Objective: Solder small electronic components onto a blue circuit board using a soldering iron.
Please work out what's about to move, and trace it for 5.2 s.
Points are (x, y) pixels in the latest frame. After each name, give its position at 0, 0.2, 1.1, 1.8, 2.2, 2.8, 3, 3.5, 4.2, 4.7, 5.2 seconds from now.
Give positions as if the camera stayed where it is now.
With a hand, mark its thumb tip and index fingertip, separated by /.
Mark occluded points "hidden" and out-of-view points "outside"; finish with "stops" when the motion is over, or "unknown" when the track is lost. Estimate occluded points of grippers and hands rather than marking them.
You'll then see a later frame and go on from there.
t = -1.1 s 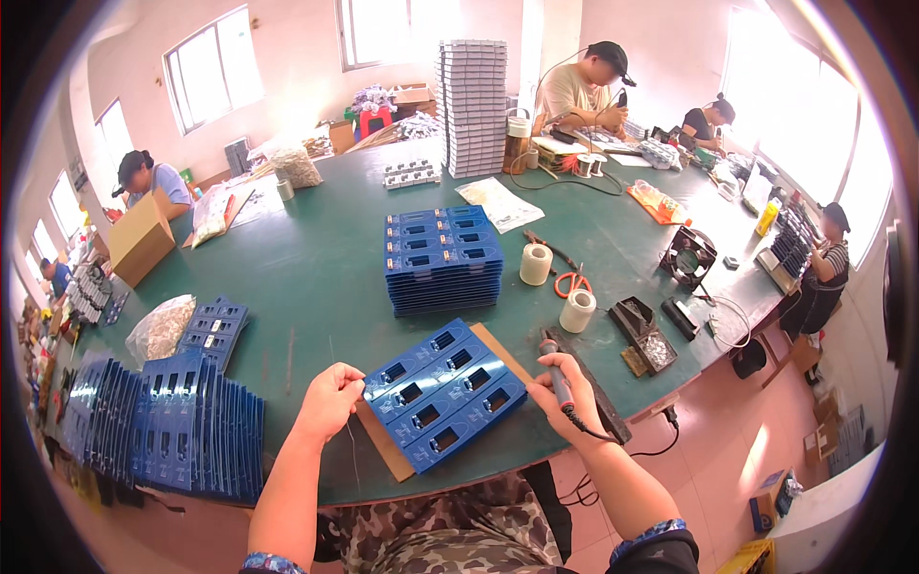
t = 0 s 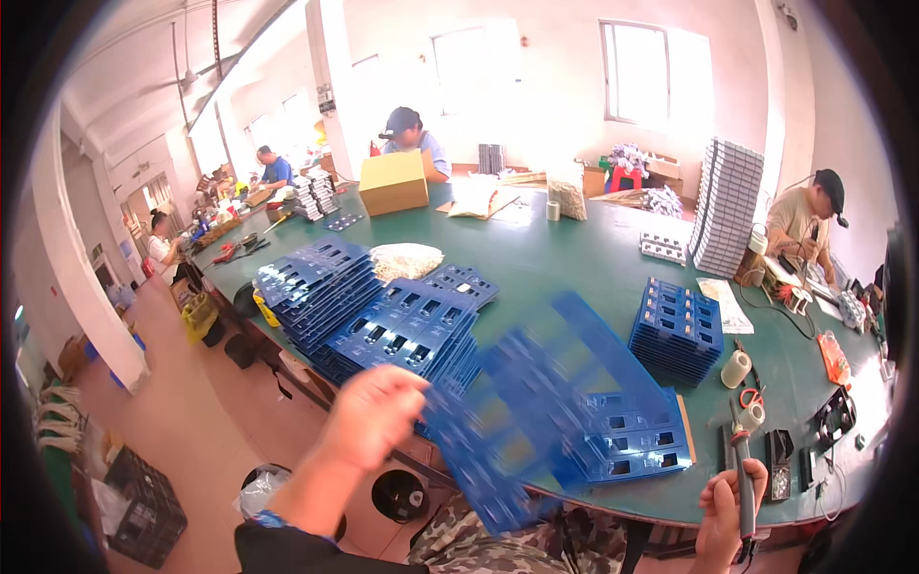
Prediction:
blue circuit board: (524, 409) (407, 307) (397, 325) stops
soldering iron: (744, 474) (743, 478) (748, 483) (750, 493) (743, 491) (702, 469) (652, 443) (640, 440) (640, 434) (681, 435) (659, 433)
dark flat metal bar: (722, 456) (722, 456) (722, 456) (722, 456) (729, 461) (674, 423) (624, 410) (613, 416) (612, 415) (617, 434) (617, 434)
thin solder wire: hidden hidden (304, 319) hidden hidden hidden hidden hidden hidden (559, 404) (569, 399)
left hand: (415, 395)/(422, 385) (318, 323)/(320, 320) (323, 338)/(323, 343) (483, 468)/(487, 459) (592, 479)/(581, 473) (590, 473)/(572, 470) (594, 472)/(578, 469) (595, 473)/(582, 468) (592, 483)/(586, 481) (543, 412)/(544, 410) (548, 405)/(552, 399)
right hand: (721, 481)/(746, 455) (724, 482)/(737, 466) (725, 494)/(748, 471) (727, 503)/(749, 490) (721, 505)/(738, 490) (676, 480)/(692, 463) (629, 460)/(642, 442) (616, 459)/(629, 441) (603, 464)/(628, 441) (678, 452)/(679, 426) (660, 437)/(661, 427)

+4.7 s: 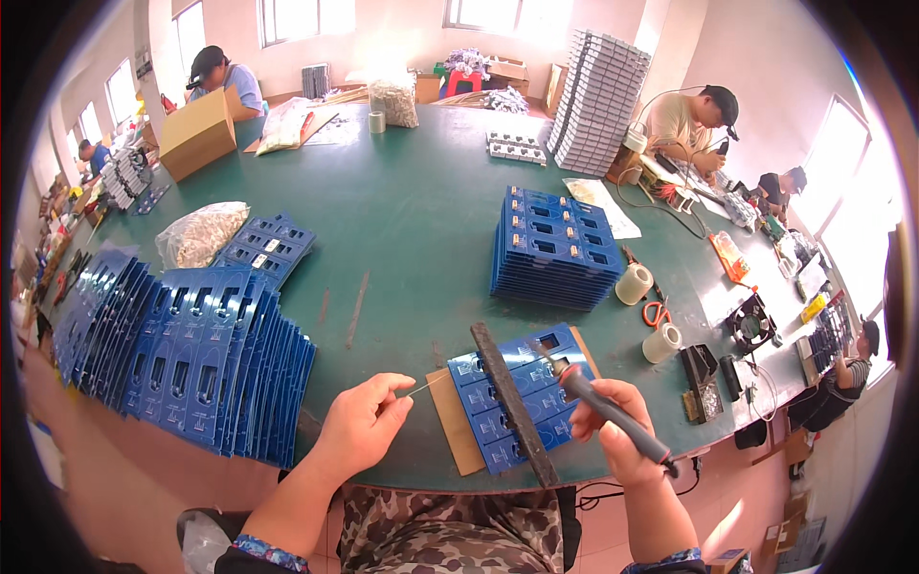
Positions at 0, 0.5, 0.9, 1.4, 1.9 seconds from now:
soldering iron: (603, 406) (567, 396) (545, 395) (538, 398) (537, 401)
thin solder wire: (425, 385) (436, 372) (440, 371) stops
left hand: (407, 401)/(408, 397) (411, 386)/(414, 377) (418, 381)/(420, 375) (421, 378)/(423, 373) (429, 377)/(429, 373)
right hand: (605, 431)/(596, 392) (571, 406)/(567, 385) (542, 404)/(541, 389) (536, 408)/(537, 390) (535, 415)/(535, 395)

